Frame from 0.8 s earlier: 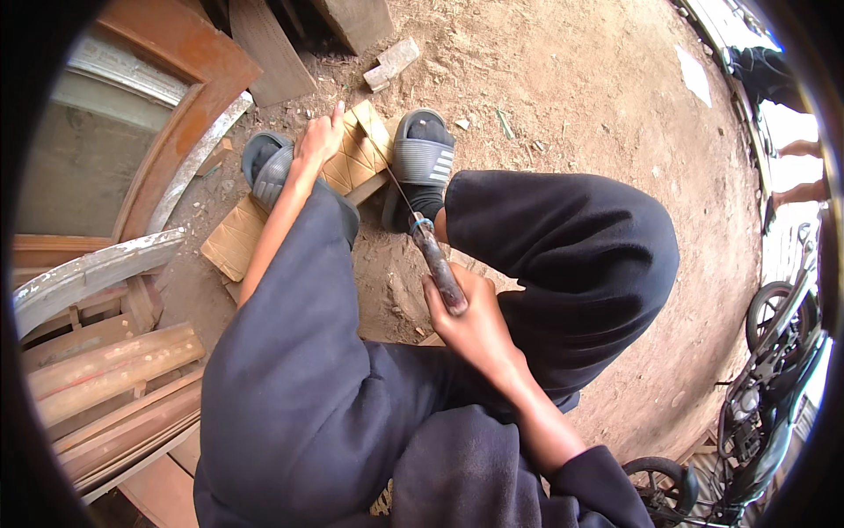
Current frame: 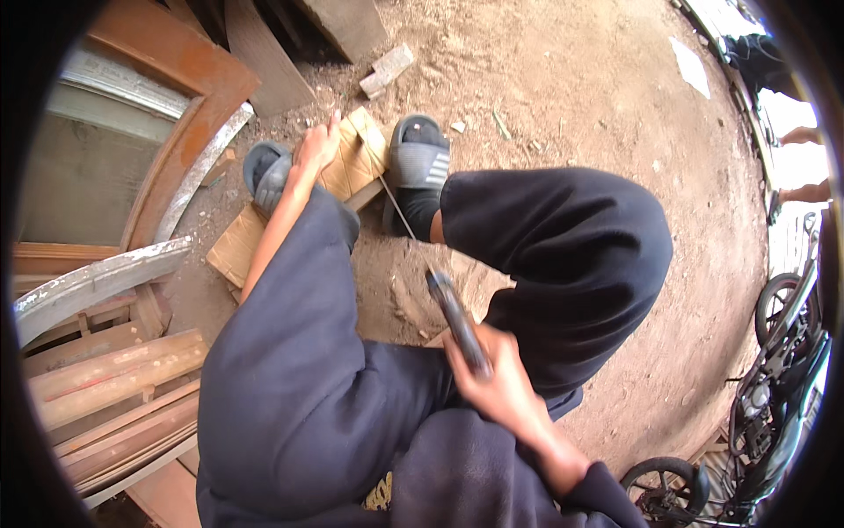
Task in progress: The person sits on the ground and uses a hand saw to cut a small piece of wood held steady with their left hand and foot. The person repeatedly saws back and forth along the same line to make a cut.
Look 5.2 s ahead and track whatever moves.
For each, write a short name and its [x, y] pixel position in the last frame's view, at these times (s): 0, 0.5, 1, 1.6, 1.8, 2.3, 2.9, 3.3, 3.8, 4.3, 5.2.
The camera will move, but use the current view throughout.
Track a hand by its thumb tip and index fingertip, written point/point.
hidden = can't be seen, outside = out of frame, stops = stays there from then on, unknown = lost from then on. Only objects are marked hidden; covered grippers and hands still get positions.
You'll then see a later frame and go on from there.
hand saw with dark handle: [437, 280] [430, 255] [418, 230] [435, 268] [434, 272] [434, 253] [447, 292] [443, 287] [418, 234] [440, 296] [431, 252]
left hand: [337, 114]/[329, 138] [334, 112]/[326, 137] [332, 119]/[328, 132] [342, 123]/[330, 136] [346, 128]/[331, 138] [345, 127]/[330, 137] [342, 126]/[326, 134] [342, 125]/[327, 134] [353, 125]/[338, 135] [339, 121]/[323, 133] [343, 126]/[329, 136]
right hand: [444, 339]/[454, 348] [439, 316]/[453, 327] [430, 297]/[446, 311] [441, 321]/[451, 328] [444, 326]/[455, 336] [444, 316]/[460, 331] [452, 344]/[459, 348] [447, 339]/[456, 346] [432, 304]/[442, 312] [444, 339]/[453, 346] [443, 329]/[456, 339]

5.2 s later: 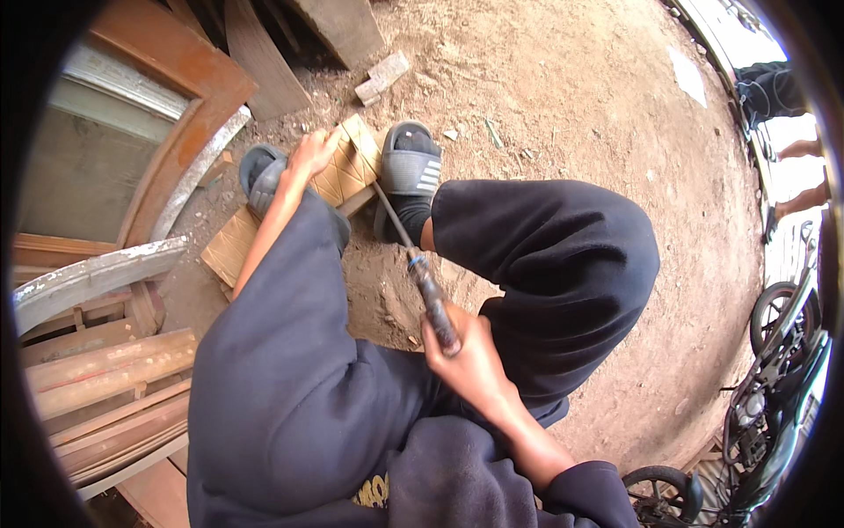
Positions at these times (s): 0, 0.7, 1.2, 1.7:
hand saw with dark handle: [417, 261] [407, 252] [434, 309] [426, 261]
right hand: [426, 337]/[440, 347] [423, 324]/[432, 331] [437, 356]/[450, 366] [439, 326]/[449, 338]

